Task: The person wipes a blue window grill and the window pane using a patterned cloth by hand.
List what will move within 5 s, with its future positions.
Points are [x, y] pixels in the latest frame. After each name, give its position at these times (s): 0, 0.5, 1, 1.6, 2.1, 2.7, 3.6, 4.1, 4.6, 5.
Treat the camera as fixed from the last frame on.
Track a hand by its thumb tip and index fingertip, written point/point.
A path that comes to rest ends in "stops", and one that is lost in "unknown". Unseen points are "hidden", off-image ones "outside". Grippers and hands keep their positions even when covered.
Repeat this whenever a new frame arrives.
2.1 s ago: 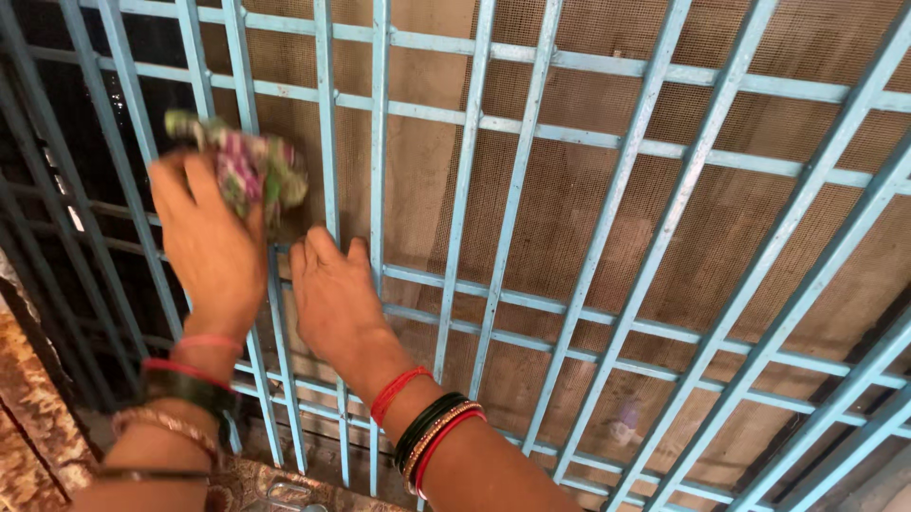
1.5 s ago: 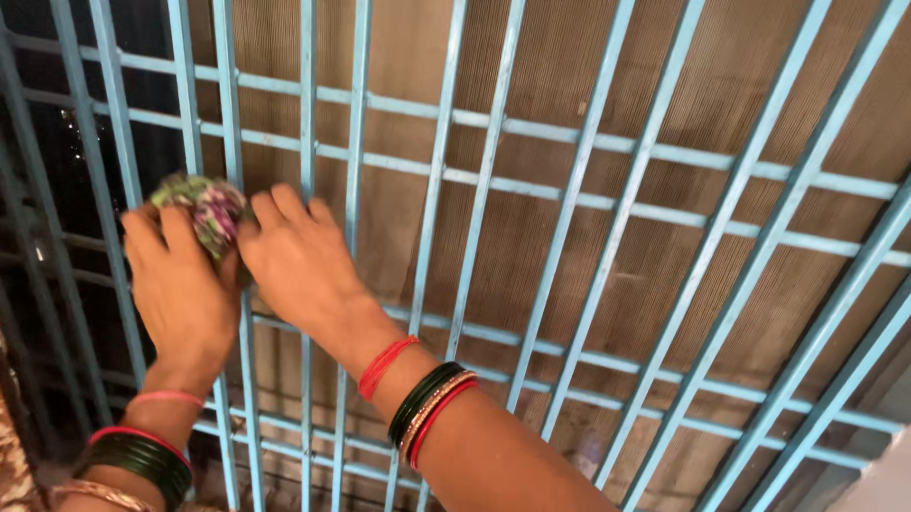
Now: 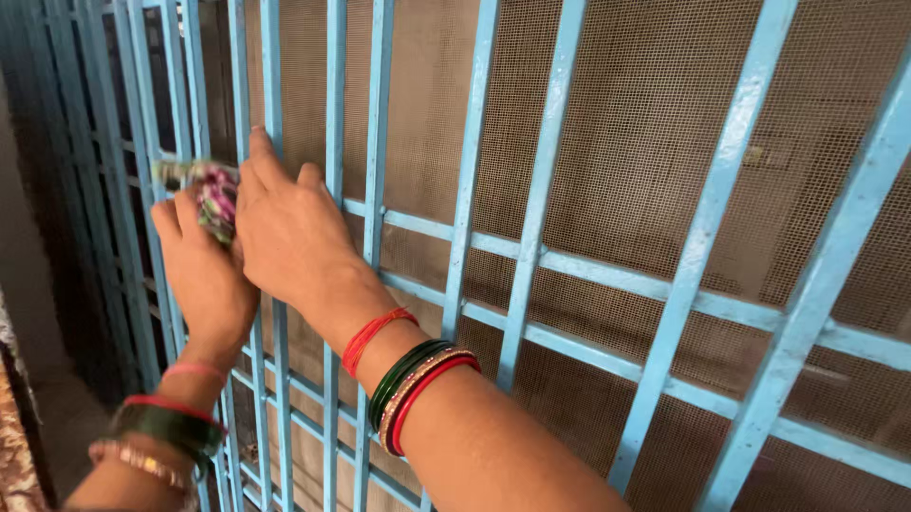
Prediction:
purple and green patterned cloth: [212, 196] [226, 176] [238, 142] [132, 15] outside outside outside outside outside outside
left hand: [246, 214]/[207, 185] [253, 222]/[212, 189] [245, 179]/[220, 117] outside outside outside outside outside outside outside
right hand: [254, 226]/[267, 189] [260, 226]/[265, 185] [263, 195]/[269, 162] outside outside outside outside outside outside outside

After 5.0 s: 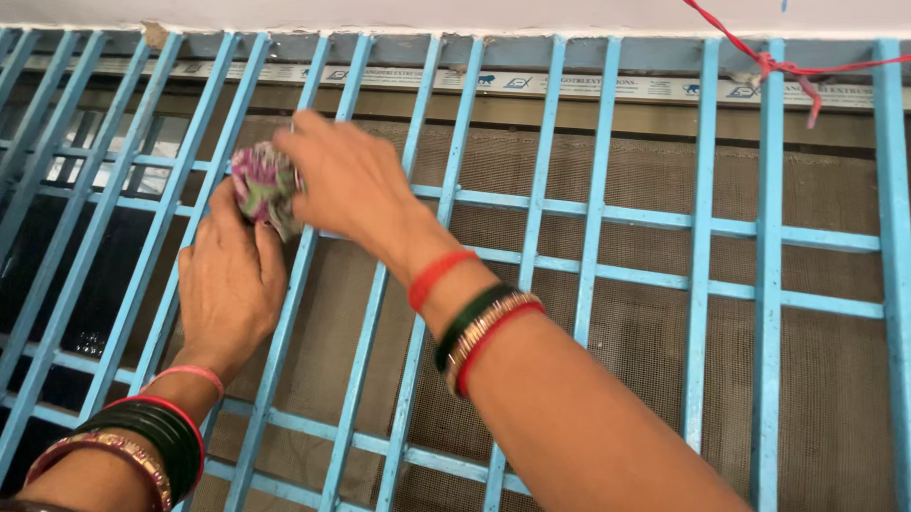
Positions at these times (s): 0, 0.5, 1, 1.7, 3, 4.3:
purple and green patterned cloth: [266, 185] [267, 174] [331, 39] [351, 21] [402, 53] [489, 37]
left hand: [266, 225]/[233, 179] [270, 195]/[240, 161] [345, 144]/[315, 97] [359, 153]/[341, 95] [407, 148]/[391, 112] [483, 139]/[471, 62]
right hand: [302, 197]/[276, 144] [307, 200]/[281, 158] [394, 89]/[349, 25] [415, 78]/[376, 10] [425, 118]/[434, 57] [515, 82]/[530, 18]

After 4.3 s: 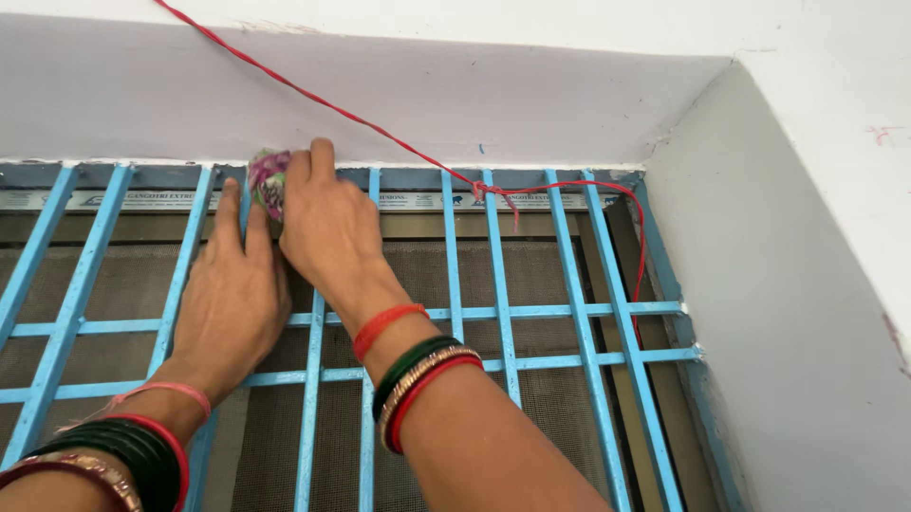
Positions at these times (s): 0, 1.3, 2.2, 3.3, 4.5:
purple and green patterned cloth: [270, 182] [338, 225] [329, 209] [415, 202] [456, 235]
left hand: [275, 267]/[256, 201] [322, 263]/[311, 196] [324, 269]/[313, 181] [402, 270]/[396, 208] [442, 260]/[440, 192]
right hand: [301, 218]/[308, 169] [345, 276]/[362, 213] [343, 251]/[337, 174] [428, 247]/[420, 193] [450, 273]/[454, 228]

